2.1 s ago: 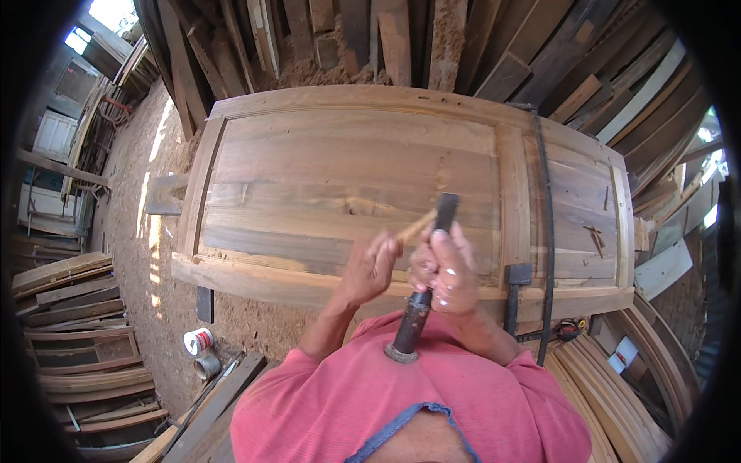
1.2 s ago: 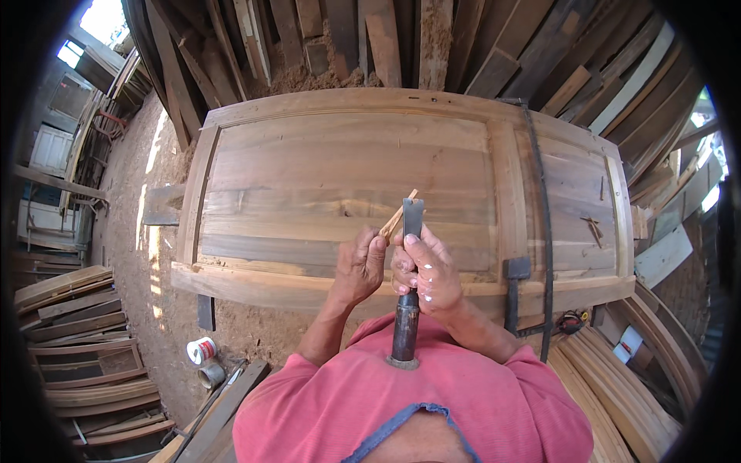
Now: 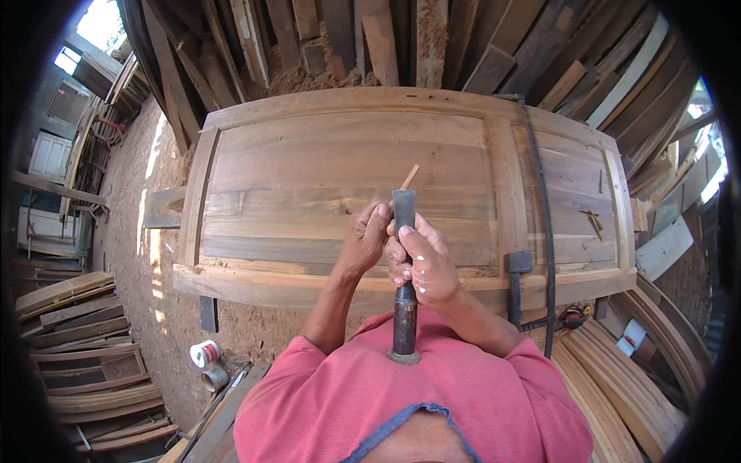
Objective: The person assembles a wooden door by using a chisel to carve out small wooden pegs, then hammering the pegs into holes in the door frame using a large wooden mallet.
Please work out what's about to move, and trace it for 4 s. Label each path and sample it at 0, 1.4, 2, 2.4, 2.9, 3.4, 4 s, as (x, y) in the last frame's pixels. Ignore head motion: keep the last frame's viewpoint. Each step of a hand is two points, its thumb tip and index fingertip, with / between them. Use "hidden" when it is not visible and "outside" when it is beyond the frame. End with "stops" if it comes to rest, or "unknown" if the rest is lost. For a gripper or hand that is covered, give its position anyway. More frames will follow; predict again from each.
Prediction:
black-handled steel chisel: (405, 278) (412, 271) (400, 276) (434, 272) (420, 268) (409, 274) (457, 268)
thin carved wooden peg: (403, 188) (406, 199) (400, 171) (419, 228) (404, 209) (394, 197) (378, 230)
left hand: (382, 204)/(395, 215) (388, 204)/(398, 224) (379, 180)/(392, 195) (397, 234)/(399, 246) (388, 226)/(388, 234) (383, 215)/(383, 219) (372, 238)/(380, 253)
right hand: (406, 226)/(394, 228) (419, 219)/(407, 222) (399, 217)/(388, 220) (442, 224)/(428, 228) (428, 219)/(416, 225) (404, 222)/(394, 230) (473, 211)/(461, 215)

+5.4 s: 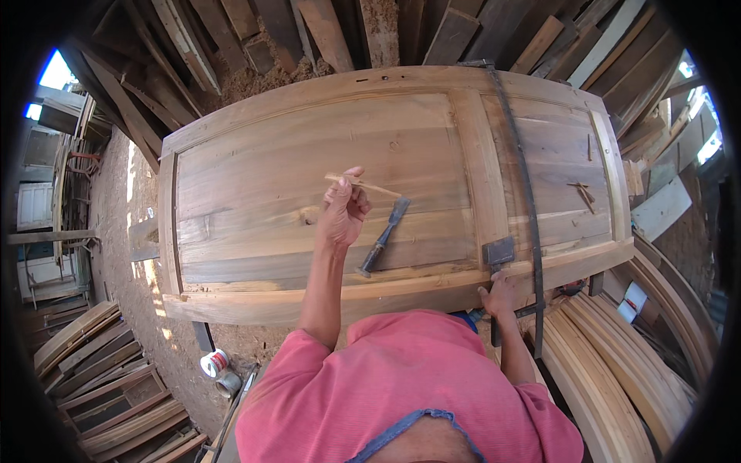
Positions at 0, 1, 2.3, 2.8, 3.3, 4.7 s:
large dark mallet: (498, 269) (541, 138) (502, 79) (489, 81) (582, 50) (490, 85)
thin carved wooden peg: (364, 185) (459, 71) (468, 82) stops
left hand: (342, 184)/(356, 173) (461, 75)/(456, 71) (472, 88)/(469, 82) stops
right hand: (484, 288)/(499, 278) (528, 133)/(527, 129) (500, 90)/(508, 89) (497, 87)/(507, 86) (554, 32)/(555, 34) (491, 99)/(500, 104)

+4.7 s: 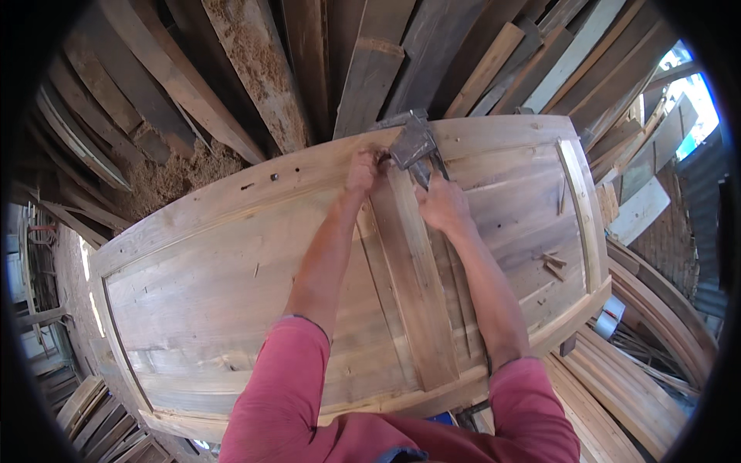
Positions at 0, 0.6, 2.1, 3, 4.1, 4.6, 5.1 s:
black-handled steel chisel: (336, 350) (336, 350) (464, 140) (464, 144) (449, 182) (457, 139) (331, 163)
large dark mallet: (419, 160) (428, 279) (591, 299) (521, 208) (482, 250) (490, 258) (485, 208)
left hand: (393, 161)/(392, 152) (373, 224)/(376, 205) (469, 129)/(463, 119) (462, 147)/(462, 134) (460, 206)/(477, 193) (456, 150)/(454, 132) (314, 161)/(306, 153)
right hand: (421, 187)/(436, 187) (418, 278)/(420, 285) (594, 299)/(594, 274) (509, 205)/(514, 199) (481, 243)/(485, 247) (474, 251)/(476, 250) (457, 211)/(463, 200)

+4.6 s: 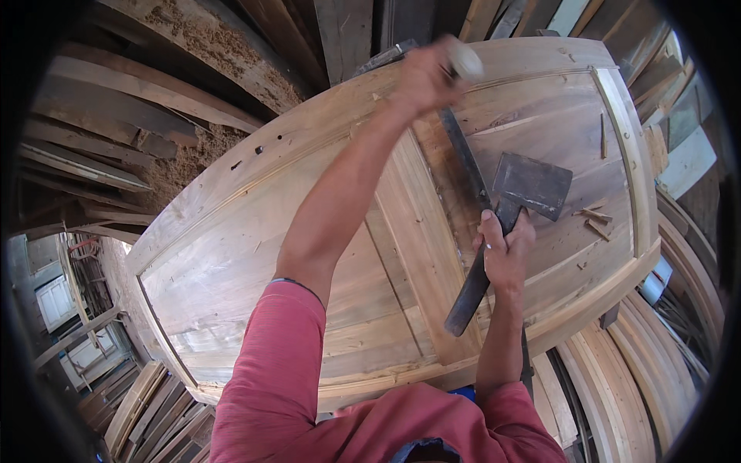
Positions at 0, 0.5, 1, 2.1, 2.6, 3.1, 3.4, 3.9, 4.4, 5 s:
black-handled steel chisel: (438, 69) (305, 126) (305, 127) (307, 126) (297, 131) (282, 141) (286, 159) (290, 158) (247, 230) (248, 348)
large dark mallet: (509, 220) (445, 162) (202, 118) (227, 130) (198, 149) (368, 85) (406, 119) (413, 105) (401, 238) (338, 284)
left hand: (456, 85)/(451, 64) (292, 128)/(283, 121) (313, 119)/(305, 113) (315, 116)/(306, 110) (306, 119)/(301, 110) (278, 127)/(278, 119) (262, 135)/(268, 136) (262, 133)/(269, 135) (240, 197)/(246, 182) (261, 334)/(242, 322)
right hand: (488, 212)/(492, 210) (440, 167)/(449, 151) (187, 108)/(179, 84) (233, 132)/(231, 119) (210, 145)/(214, 133) (363, 97)/(377, 66) (415, 125)/(433, 114) (418, 125)/(432, 112) (384, 226)/(411, 222) (440, 317)/(448, 309)

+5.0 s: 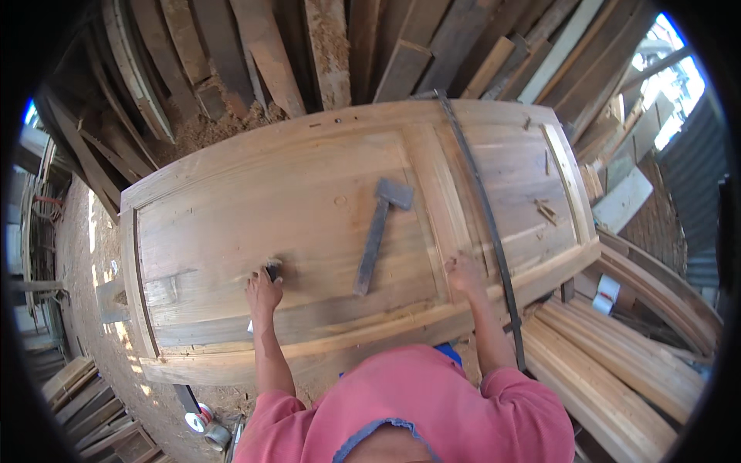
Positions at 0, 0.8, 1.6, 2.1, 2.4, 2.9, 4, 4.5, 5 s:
left hand: (278, 280)/(260, 267) (453, 330)/(462, 301) (457, 324)/(459, 294) stops
right hand: (449, 261)/(452, 260) (471, 368)/(471, 366) (467, 358)/(469, 356) (457, 360)/(456, 361) (472, 358)/(476, 357) (460, 360)/(461, 363) (472, 352)/(478, 350) (465, 359)/(467, 360) (470, 353)/(476, 352)

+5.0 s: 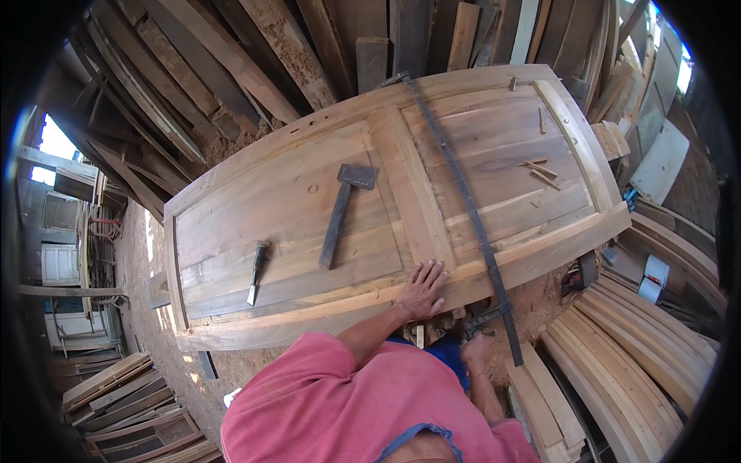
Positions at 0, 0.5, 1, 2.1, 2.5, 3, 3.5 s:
metal clamp screw handle: (469, 335) (481, 343) hidden (479, 343) (484, 343) (477, 330) (464, 330)
right hand: (464, 341)/(473, 340) (470, 339)/(471, 341) (472, 314)/(480, 314) (475, 340)/(479, 346) (474, 339)/(477, 341) (469, 339)/(476, 339) (455, 341)/(458, 344)

